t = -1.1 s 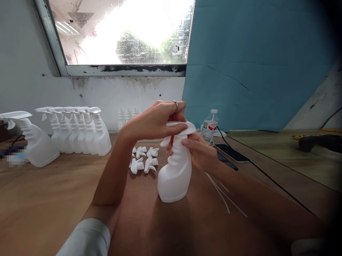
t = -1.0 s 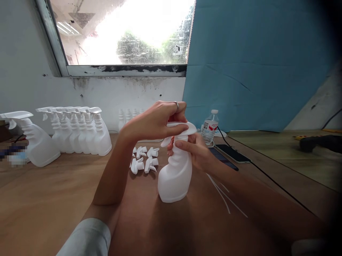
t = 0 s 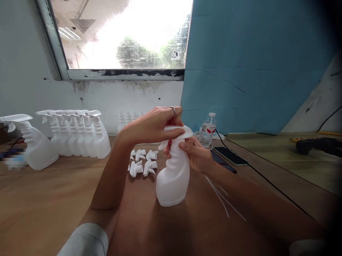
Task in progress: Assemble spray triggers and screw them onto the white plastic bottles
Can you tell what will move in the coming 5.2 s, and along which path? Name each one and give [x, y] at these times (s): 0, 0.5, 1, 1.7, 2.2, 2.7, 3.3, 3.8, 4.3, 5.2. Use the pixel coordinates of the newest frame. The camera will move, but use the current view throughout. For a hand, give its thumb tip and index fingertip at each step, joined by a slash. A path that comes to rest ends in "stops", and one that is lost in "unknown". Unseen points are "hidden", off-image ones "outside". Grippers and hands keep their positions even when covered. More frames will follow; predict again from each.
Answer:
white spray bottle with trigger: [174, 173] [173, 173] [174, 173] [186, 168] [167, 174] [152, 177] [48, 150] [45, 145] [51, 146] [51, 146]
left hand: [180, 131]/[171, 129] [181, 130]/[171, 129] [186, 133]/[173, 131] [170, 183]/[171, 161] [149, 195]/[152, 171] [137, 199]/[140, 175] [55, 161]/[40, 163] [55, 156]/[33, 152] [66, 157]/[54, 152] [122, 174]/[124, 166]
right hand: [181, 145]/[171, 150] [176, 144]/[171, 145] [178, 155]/[165, 150] [194, 133]/[182, 132] [184, 141]/[157, 133] [173, 156]/[152, 137] [207, 147]/[199, 136] [204, 150]/[197, 143] [198, 159]/[194, 158] [182, 173]/[176, 170]

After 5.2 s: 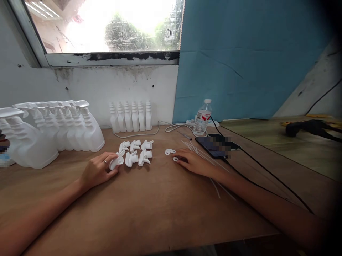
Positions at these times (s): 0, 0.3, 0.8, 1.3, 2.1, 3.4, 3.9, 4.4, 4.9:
white spray trigger head: [117, 161] [140, 181] [158, 188] [158, 190] [161, 189] [157, 188] stops
small white ring gasket: [176, 159] [176, 160] [157, 183] hidden hidden hidden hidden hidden hidden
thin white dip tube: hidden hidden hidden hidden hidden [178, 134] [166, 136] [163, 141] [166, 140]
left hand: [116, 166]/[118, 158] [136, 186]/[139, 175] [156, 196]/[157, 183] [154, 195]/[155, 189] [153, 194]/[154, 192] [154, 195]/[158, 184] [155, 196]/[160, 180] [154, 196]/[159, 182] [154, 196]/[158, 184]
right hand: [177, 160]/[171, 158] [174, 160]/[172, 157] [164, 185]/[159, 187] [165, 192]/[160, 191] [169, 179]/[160, 178] [173, 147]/[173, 148] [159, 158]/[160, 160] [157, 160]/[158, 161] [156, 181]/[158, 183]

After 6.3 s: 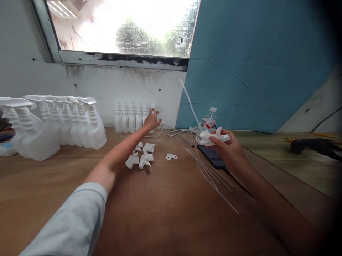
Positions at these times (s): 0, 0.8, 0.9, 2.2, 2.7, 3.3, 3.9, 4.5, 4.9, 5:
white plastic bottle: [152, 119] [154, 114] [143, 119] [155, 163] [160, 167] [160, 166] [157, 167] stops
white spray trigger head: [215, 137] [252, 127] [257, 126] [222, 67] [166, 117] [164, 120] [162, 123] stops
thin white dip tube: [191, 105] [196, 113] [195, 113] [189, 121] hidden hidden hidden hidden hidden hidden
left hand: [162, 120]/[160, 113] [156, 116]/[161, 106] [145, 122]/[155, 115] [153, 168]/[163, 156] [160, 172]/[163, 157] [167, 117]/[166, 103] [164, 119]/[158, 121] [162, 121]/[154, 123] stops
right hand: [210, 136]/[217, 133] [243, 128]/[264, 123] [245, 129]/[272, 121] [198, 102]/[211, 51] [161, 129]/[166, 114] [158, 132]/[170, 124] [163, 137]/[157, 139] [160, 137]/[156, 140] [157, 138]/[153, 140] [163, 136]/[154, 140]

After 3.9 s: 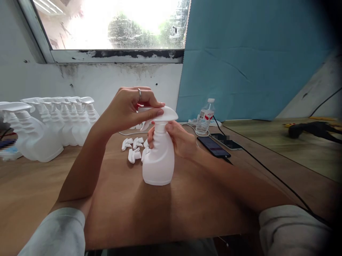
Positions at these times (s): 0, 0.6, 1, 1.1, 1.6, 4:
white plastic bottle: [159, 157] [158, 158] [158, 159] [158, 159] [158, 158] [49, 138]
white spray trigger head: [160, 115] [159, 116] [160, 116] [159, 116] [160, 116] [24, 107]
left hand: [162, 111]/[156, 114] [161, 113]/[153, 116] [162, 113]/[153, 117] [161, 113]/[152, 117] [161, 113]/[153, 117] [35, 110]/[23, 104]
right hand: [162, 129]/[157, 131] [159, 129]/[156, 133] [156, 130]/[153, 133] [162, 127]/[154, 133] [155, 130]/[155, 135] [241, 73]/[231, 63]

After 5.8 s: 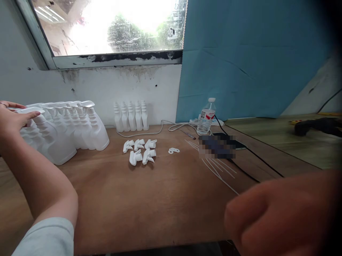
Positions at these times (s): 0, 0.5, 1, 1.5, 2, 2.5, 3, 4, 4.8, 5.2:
white spray trigger head: [128, 146] [128, 146] [128, 146] [129, 145] [127, 145] [160, 173] [162, 182] stops
small white ring gasket: [177, 151] [177, 151] [177, 151] [177, 150] [180, 148] [168, 160] [164, 178] hidden hidden hidden

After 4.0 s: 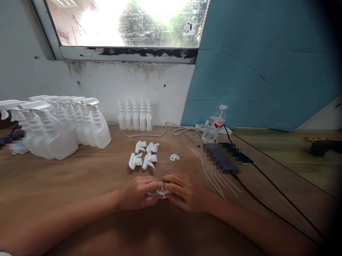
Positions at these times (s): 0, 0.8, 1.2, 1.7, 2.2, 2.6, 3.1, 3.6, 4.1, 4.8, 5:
thin white dip tube: hidden hidden hidden [212, 176] [205, 163] [198, 150] [211, 206] [221, 182] [202, 168] [180, 150] [175, 149]
left hand: [159, 197]/[163, 191] [159, 197]/[163, 194] [158, 199]/[159, 193] [157, 199]/[162, 189] [158, 197]/[161, 184] stops
right hand: [169, 195]/[162, 190] [168, 192]/[163, 192] [171, 189]/[162, 178] [204, 184]/[216, 182] [197, 154]/[203, 159] [179, 168]/[178, 167] [170, 180]/[167, 186] [171, 172]/[170, 177] [167, 182]/[164, 184] [163, 183]/[164, 185] [161, 182]/[165, 186]

